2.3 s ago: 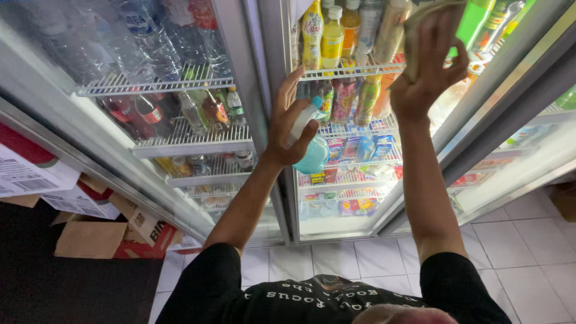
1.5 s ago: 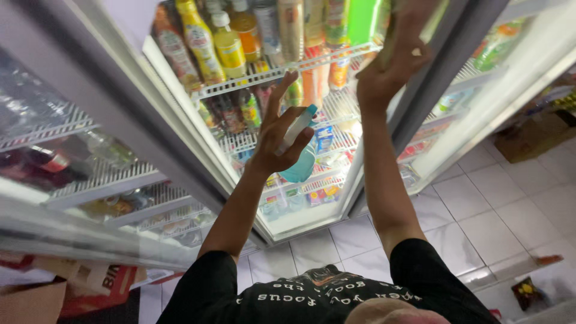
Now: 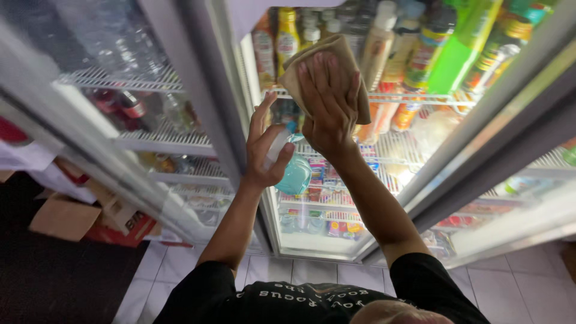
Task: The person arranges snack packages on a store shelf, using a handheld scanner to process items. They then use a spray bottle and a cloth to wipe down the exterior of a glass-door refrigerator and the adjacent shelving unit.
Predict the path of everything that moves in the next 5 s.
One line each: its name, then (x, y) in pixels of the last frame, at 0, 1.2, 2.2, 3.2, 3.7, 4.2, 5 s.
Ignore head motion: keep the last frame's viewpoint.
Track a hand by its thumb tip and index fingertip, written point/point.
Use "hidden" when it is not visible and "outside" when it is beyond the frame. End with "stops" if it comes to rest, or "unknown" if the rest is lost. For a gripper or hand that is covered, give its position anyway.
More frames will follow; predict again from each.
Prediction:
teal spray bottle with white trigger head: (290, 166) (347, 186) (273, 178) (357, 208) (360, 214) (314, 210) (292, 214)
folded tan cloth: (324, 79) (428, 119) (311, 118) (434, 151) (432, 165) (349, 156) (314, 170)
left hand: (290, 142)/(290, 136) (369, 171)/(371, 158) (263, 159)/(273, 146) (372, 193)/(375, 181) (373, 202)/(376, 191) (319, 194)/(321, 182) (290, 201)/(292, 189)
right hand: (314, 97)/(304, 67) (419, 131)/(422, 116) (301, 135)/(293, 115) (423, 164)/(424, 150) (420, 174)/(423, 160) (339, 168)/(332, 152) (309, 179)/(291, 172)

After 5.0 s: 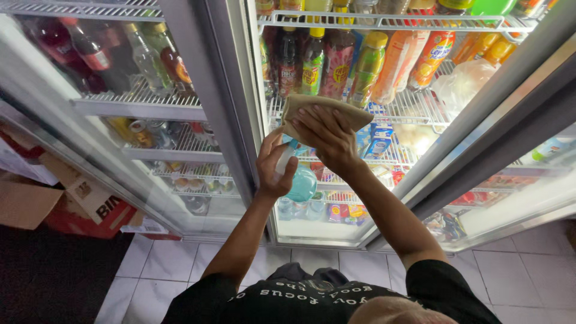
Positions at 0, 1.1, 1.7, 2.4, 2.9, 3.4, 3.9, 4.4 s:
teal spray bottle with white trigger head: (298, 176) (404, 182) (333, 174) (278, 186) (304, 190) (357, 199) (369, 203) (312, 195)
folded tan cloth: (325, 119) (500, 142) (382, 118) (302, 130) (310, 135) (397, 144) (426, 159) (354, 147)
left hand: (295, 158)/(296, 145) (432, 157)/(428, 153) (344, 148)/(340, 142) (271, 173)/(271, 158) (300, 176)/(297, 160) (367, 188)/(368, 173) (378, 190)/(378, 180) (302, 187)/(304, 171)
right hand: (318, 133)/(296, 120) (490, 154)/(509, 134) (365, 133)/(371, 112) (297, 141)/(277, 129) (298, 147)/(286, 137) (380, 147)/(381, 138) (419, 171)/(425, 153) (345, 158)/(338, 139)

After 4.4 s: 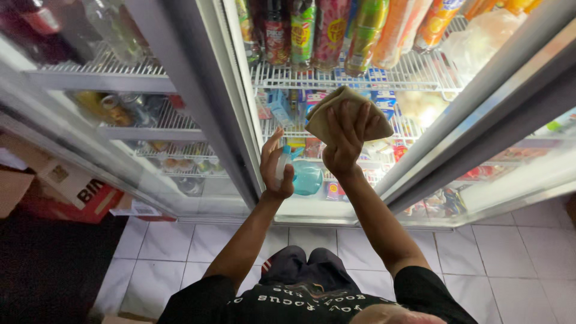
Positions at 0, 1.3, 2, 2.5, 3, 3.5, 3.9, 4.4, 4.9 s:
teal spray bottle with white trigger head: (301, 174) (353, 194) (290, 192) (298, 206) (369, 221) (507, 255) outside outside outside
folded tan cloth: (348, 117) (427, 149) (327, 147) (323, 163) (432, 182) outside outside outside outside
left hand: (289, 165)/(292, 147) (363, 182)/(364, 170) (286, 181)/(289, 167) (298, 189)/(299, 178) (386, 200)/(389, 194) (575, 238)/(568, 231) outside outside outside
right hand: (338, 130)/(330, 109) (420, 160)/(420, 144) (320, 158)/(316, 142) (320, 173)/(305, 166) (433, 199)/(438, 177) outside outside outside outside

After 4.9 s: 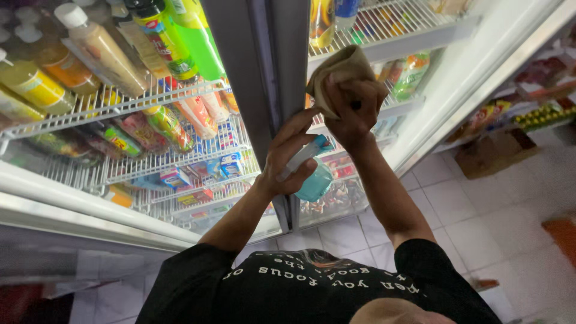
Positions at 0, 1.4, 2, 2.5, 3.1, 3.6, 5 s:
teal spray bottle with white trigger head: (311, 173) (364, 170) (410, 163) (430, 154) (441, 152) (395, 162) (377, 172)
folded tan cloth: (342, 79) (476, 67) (505, 74) (535, 56) (507, 78) (422, 92) (403, 112)
left hand: (314, 158)/(323, 138) (381, 149)/(374, 135) (431, 142)/(429, 128) (454, 135)/(449, 122) (461, 137)/(456, 124) (399, 146)/(393, 133) (379, 158)/(372, 144)
right hand: (319, 93)/(329, 81) (459, 85)/(461, 59) (486, 87)/(504, 67) (514, 74)/(533, 51) (497, 89)/(517, 65) (414, 110)/(415, 84) (398, 121)/(394, 115)

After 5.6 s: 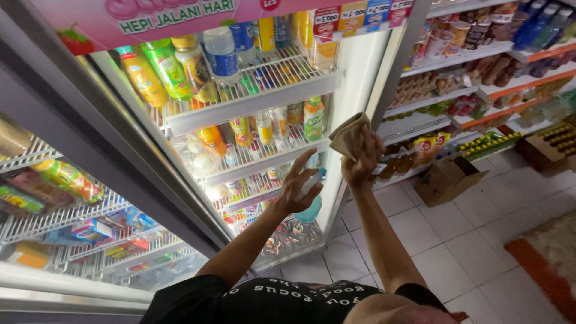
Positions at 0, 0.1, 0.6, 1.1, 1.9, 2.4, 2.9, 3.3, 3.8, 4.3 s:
teal spray bottle with white trigger head: (309, 200) (313, 201) (280, 203) (205, 233) (234, 239) (278, 230) (308, 221) (296, 224) (242, 238) (231, 260)
folded tan cloth: (353, 137) (362, 127) (302, 151) (204, 177) (251, 186) (335, 156) (352, 166) (332, 168) (245, 193) (229, 211)
left hand: (321, 186)/(320, 173) (327, 184)/(325, 171) (284, 187)/(279, 174) (191, 224)/(184, 208) (235, 219)/(232, 205) (288, 212)/(286, 200) (319, 202)/(319, 192) (303, 204)/(302, 195) (229, 233)/(226, 216) (220, 249)/(215, 237)
right hand: (354, 147)/(353, 132) (361, 137)/(361, 125) (301, 164)/(298, 148) (208, 190)/(188, 182) (248, 191)/(238, 188) (332, 164)/(331, 153) (341, 173)/(352, 158) (320, 176)/(327, 159) (242, 206)/(234, 192) (227, 223)/(211, 219)

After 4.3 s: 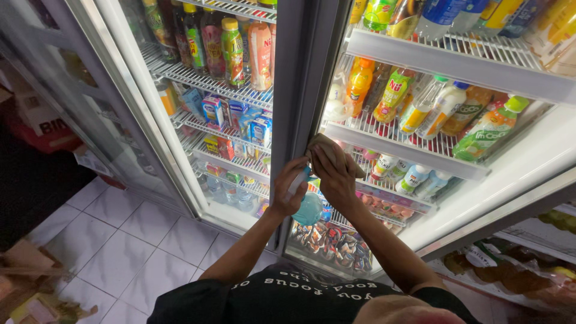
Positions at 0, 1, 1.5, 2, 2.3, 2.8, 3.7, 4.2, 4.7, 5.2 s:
teal spray bottle with white trigger head: (305, 200) (391, 231) (416, 247) (381, 226) (339, 216) (309, 218) (404, 251) (398, 281) outside outside
folded tan cloth: (333, 157) (427, 192) (470, 214) (426, 203) (369, 183) (330, 183) (463, 237) outside outside outside
left hand: (305, 181)/(306, 169) (406, 218)/(410, 207) (438, 240)/(445, 230) (395, 215)/(400, 204) (343, 199)/(347, 189) (310, 199)/(311, 191) (429, 242)/(436, 238) (435, 291)/(439, 297) outside outside
right hand: (322, 167)/(314, 151) (417, 199)/(419, 190) (451, 215)/(465, 208) (412, 208)/(418, 196) (351, 188)/(355, 178) (324, 189)/(314, 180) (467, 253)/(471, 237) outside outside outside

